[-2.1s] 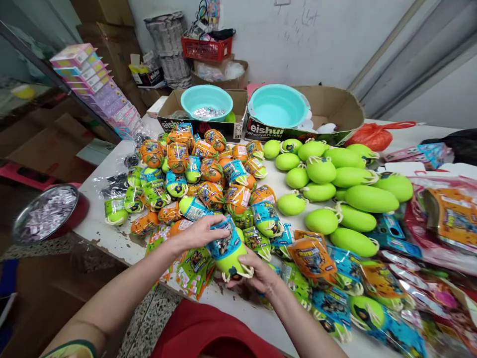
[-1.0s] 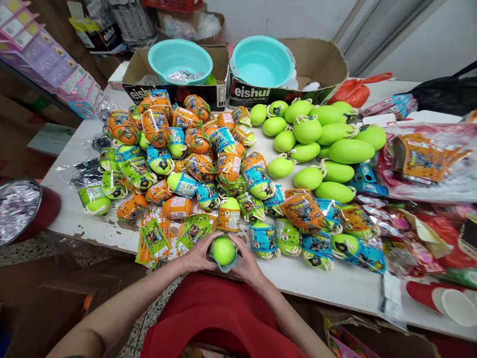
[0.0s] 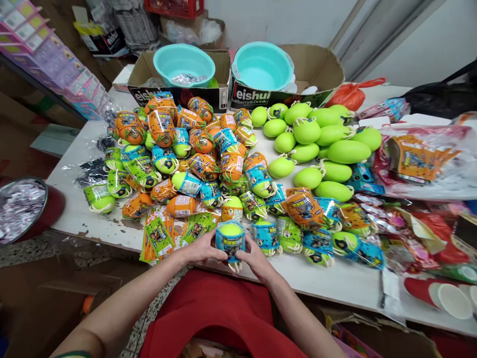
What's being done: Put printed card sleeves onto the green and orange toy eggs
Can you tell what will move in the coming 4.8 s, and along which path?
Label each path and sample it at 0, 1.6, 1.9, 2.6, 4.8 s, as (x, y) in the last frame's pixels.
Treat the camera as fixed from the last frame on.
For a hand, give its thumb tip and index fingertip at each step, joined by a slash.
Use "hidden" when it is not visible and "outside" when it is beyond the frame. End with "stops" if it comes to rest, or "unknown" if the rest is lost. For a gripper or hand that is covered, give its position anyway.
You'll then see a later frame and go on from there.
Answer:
green toy egg: (230, 240) hidden hidden (264, 147) (264, 147)
blue printed sleeve: (230, 244) hidden hidden (265, 143) (265, 143)
left hand: (228, 257)/(230, 229) (158, 209)/(160, 208) (151, 234)/(147, 239) (156, 235)/(144, 234) (157, 226)/(148, 222)

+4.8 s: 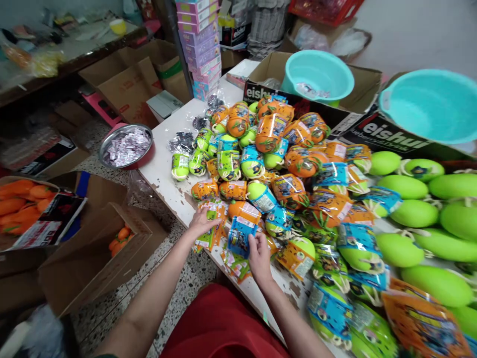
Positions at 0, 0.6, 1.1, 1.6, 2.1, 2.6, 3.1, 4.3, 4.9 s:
blue printed sleeve: (242, 237) (273, 250) (251, 261) (252, 246) (270, 285) (297, 273) (275, 239) (361, 309) (375, 292)
orange printed sleeve: hidden hidden hidden hidden hidden (314, 273) (296, 278) (278, 281) (278, 281)
stack of green printed sleeves: (237, 262) (237, 262) (237, 262) (254, 265) (263, 261) stops
left hand: (218, 219)/(209, 209) (255, 234)/(251, 241) (252, 254)/(246, 248) (243, 235)/(243, 239) (264, 269)/(265, 272) (295, 262)/(287, 265) (275, 235)/(265, 236) (381, 313)/(366, 301) (376, 275)/(362, 271)
right hand: (251, 235)/(251, 240) (289, 263)/(280, 259) (263, 269)/(261, 267) (265, 277)/(265, 275) (276, 294)/(283, 277) (306, 277)/(296, 267) (309, 284)/(294, 275) (356, 300)/(352, 303) (427, 235)/(422, 239)

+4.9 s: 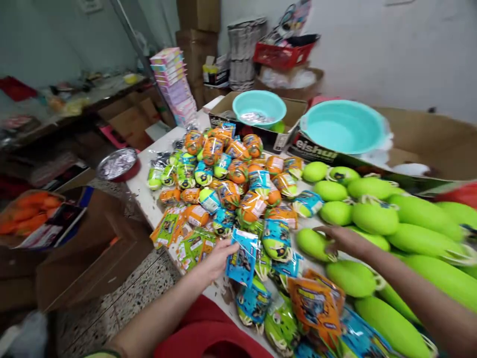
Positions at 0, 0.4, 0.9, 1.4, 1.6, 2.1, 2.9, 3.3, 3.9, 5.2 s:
green toy egg: (315, 244) (302, 259) (275, 289) (264, 285) (251, 290) (233, 300) (236, 294) (327, 244) (312, 237) (312, 237)
blue printed sleeve: (242, 257) (235, 258) (251, 260) (261, 263) (252, 264) (236, 283) (235, 298) (330, 240) (313, 233) (313, 233)
green toy egg: (352, 277) (352, 277) (352, 277) (352, 277) (352, 277) (352, 277) (352, 277) (352, 277) (352, 277) (340, 272)
orange printed sleeve: (206, 266) (206, 266) (206, 266) (206, 266) (206, 266) (206, 266) (206, 266) (206, 266) (204, 238) (262, 247)
left hand: (241, 243)/(244, 245) (232, 250)/(237, 250) (260, 245)/(262, 248) (268, 243)/(268, 231) (249, 271)/(255, 261) (230, 307)/(245, 287) (219, 306)/(229, 285) (202, 254)/(200, 250) (201, 248)/(202, 251) (263, 234)/(266, 230)

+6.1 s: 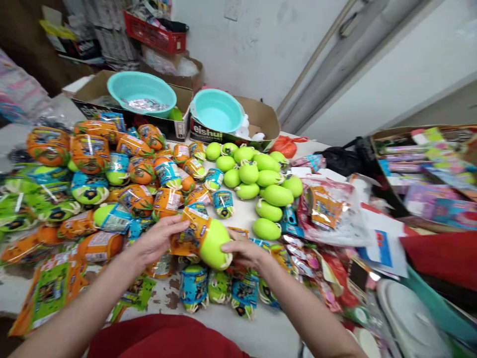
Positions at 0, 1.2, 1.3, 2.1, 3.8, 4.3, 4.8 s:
green toy egg: (213, 244) (168, 294) (170, 297) (168, 304) hidden (237, 212) (237, 212)
orange printed sleeve: (191, 233) (153, 280) (156, 285) (150, 296) hidden (239, 208) (239, 208)
left hand: (192, 224)/(197, 220) (150, 278)/(164, 258) (156, 301)/(170, 277) (153, 321)/(168, 282) (124, 291)/(114, 280) (63, 286)/(55, 279) (53, 282)/(50, 280)
right hand: (224, 252)/(210, 230) (162, 315)/(168, 271) (161, 323)/(174, 273) (163, 318)/(168, 280) unknown

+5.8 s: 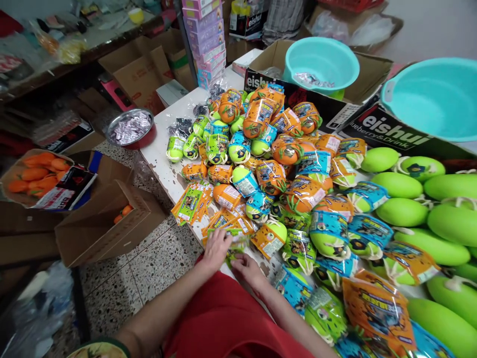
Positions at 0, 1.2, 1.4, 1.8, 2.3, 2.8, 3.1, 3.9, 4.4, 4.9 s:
stack of green printed sleeves: (236, 245) (234, 242) (239, 248) (243, 254) (234, 251) (228, 255) (229, 255) (229, 258) (230, 257) (227, 253)
left hand: (229, 243)/(230, 239) (225, 240)/(224, 229) (230, 246)/(233, 243) (232, 258)/(239, 252) (231, 261)/(229, 240) (219, 244)/(224, 238) (224, 249)/(225, 242) (231, 246)/(226, 244) (222, 236)/(223, 229) unknown
right hand: (232, 261)/(232, 258) (230, 263)/(234, 257) (231, 264)/(233, 257) (230, 264)/(229, 258) (234, 255)/(233, 254) (233, 254)/(235, 254) (233, 252)/(235, 254) (236, 243)/(238, 253) (236, 245)/(239, 254) (248, 240)/(237, 250)

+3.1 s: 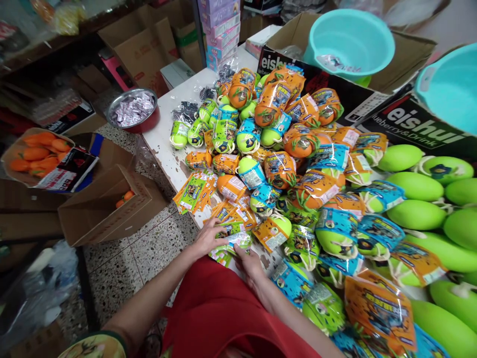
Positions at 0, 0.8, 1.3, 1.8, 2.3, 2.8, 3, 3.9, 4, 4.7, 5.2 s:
stack of green printed sleeves: (230, 247) (231, 249) (232, 248) (229, 245) (228, 236) (232, 230) (233, 229) (236, 231) (235, 232) (227, 231) (224, 234)
left hand: (226, 240)/(227, 233) (233, 238)/(227, 235) (224, 228)/(225, 221) unknown
right hand: (234, 244)/(236, 245) (239, 235)/(240, 245) (238, 237)/(241, 246) (252, 233)/(239, 242) (233, 240)/(230, 234) (235, 236)/(235, 230) (237, 234)/(238, 228) (238, 236)/(238, 228) (238, 236)/(238, 228) (234, 235)/(231, 227) (236, 233)/(231, 229)

